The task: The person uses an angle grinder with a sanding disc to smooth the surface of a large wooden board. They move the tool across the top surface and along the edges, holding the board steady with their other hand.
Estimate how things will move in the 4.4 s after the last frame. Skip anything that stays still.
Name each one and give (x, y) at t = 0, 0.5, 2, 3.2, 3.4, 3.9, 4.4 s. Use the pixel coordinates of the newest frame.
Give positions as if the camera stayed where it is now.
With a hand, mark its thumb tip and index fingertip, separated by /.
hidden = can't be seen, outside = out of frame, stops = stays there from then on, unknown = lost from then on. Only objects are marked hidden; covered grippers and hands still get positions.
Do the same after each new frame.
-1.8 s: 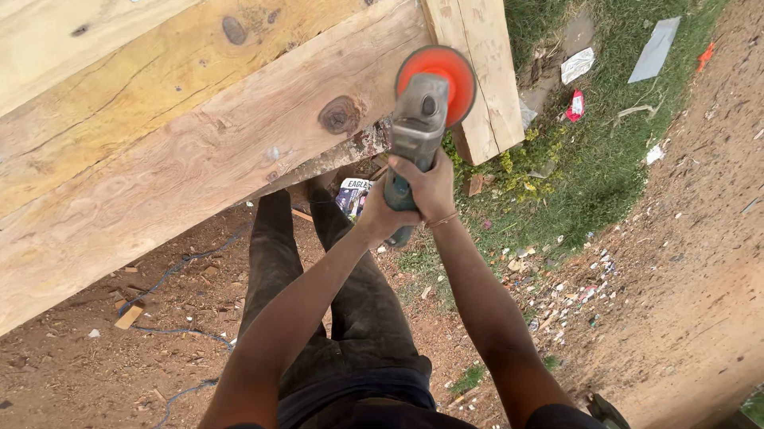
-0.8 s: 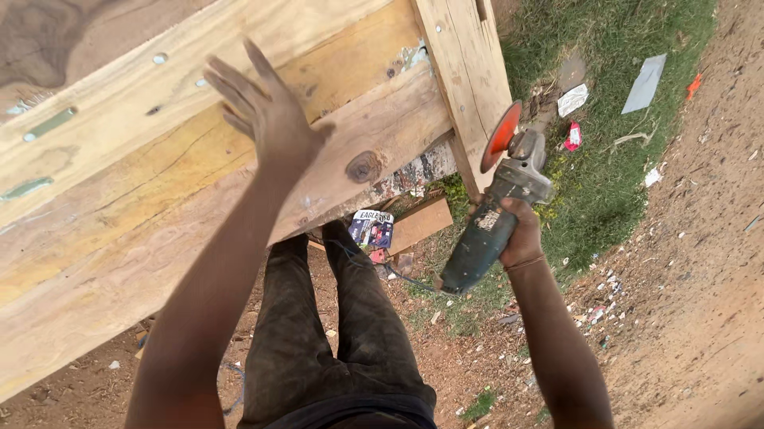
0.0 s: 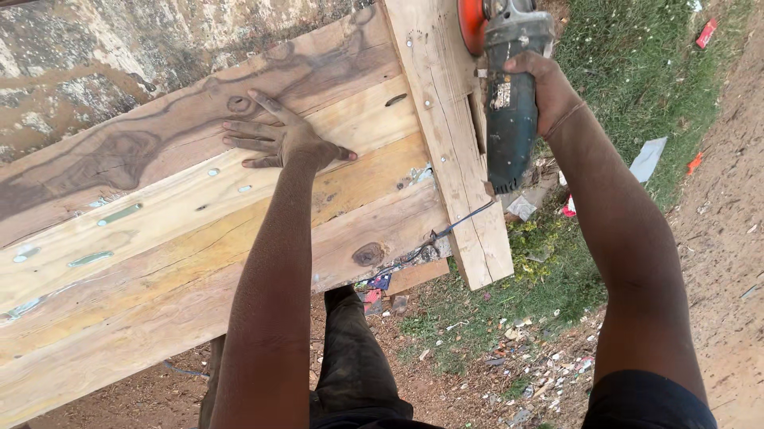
angle grinder with orange sanding disc: (511, 83) (536, 245) (480, 309) (469, 175) (460, 121) (456, 112) (450, 122)
left hand: (359, 146)/(244, 95) (355, 139)/(284, 94) (374, 141)/(320, 116) (368, 145)/(288, 104) (358, 147)/(310, 122) (356, 146)/(307, 123) (357, 147)/(295, 111)
right hand: (511, 67)/(494, 63) (538, 239)/(518, 229) (479, 301)/(479, 296) (446, 169)/(453, 164) (441, 125)/(451, 124) (433, 118)/(452, 103) (429, 122)/(437, 113)

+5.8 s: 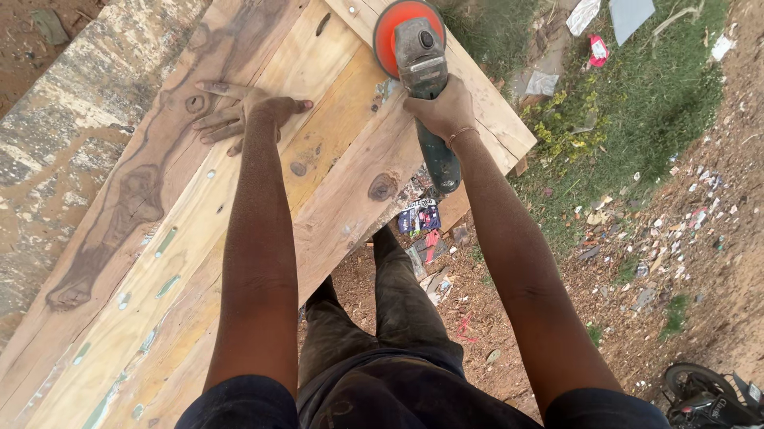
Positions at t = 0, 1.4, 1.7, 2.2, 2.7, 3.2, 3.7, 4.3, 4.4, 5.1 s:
angle grinder with orange sanding disc: (429, 101) (516, 191) (537, 200) (442, 221) outside outside outside outside outside outside
left hand: (311, 101)/(267, 117) (313, 89)/(254, 98) (316, 217)/(258, 198) (344, 371)/(326, 374) outside outside outside outside outside outside
right hand: (408, 100)/(424, 87) (506, 186)/(512, 181) (540, 189)/(542, 189) (441, 212)/(427, 206) outside outside outside outside outside outside

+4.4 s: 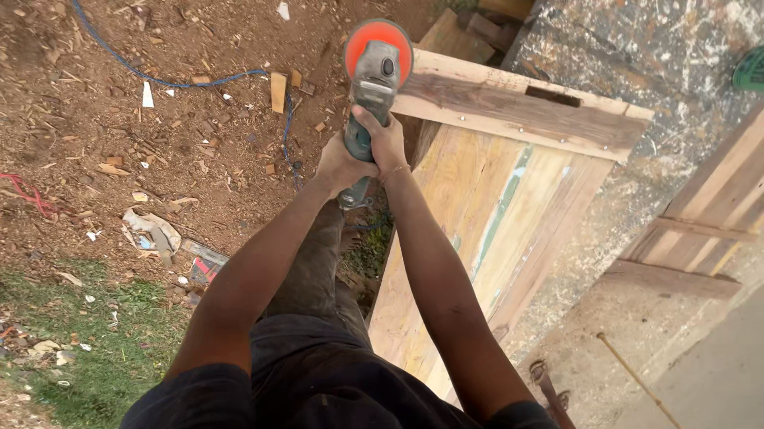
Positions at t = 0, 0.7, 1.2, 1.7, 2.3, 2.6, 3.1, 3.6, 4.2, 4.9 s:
angle grinder with orange sanding disc: (368, 117) (426, 87) (588, 70) (477, 140) (477, 164) (686, 191) (592, 344) outside outside outside
left hand: (383, 177)/(365, 145) (433, 148)/(403, 113) (575, 125)/(552, 89) (486, 193)/(454, 152) (506, 199)/(493, 189) (705, 221)/(679, 217) (547, 385)/(555, 339) outside outside/(435, 427) outside
right hand: (363, 113)/(363, 113) (420, 80)/(414, 80) (622, 59)/(593, 55) (485, 128)/(463, 128) (483, 134)/(466, 138) (700, 157)/(673, 147) (595, 340)/(574, 318) outside/(532, 428) outside outside

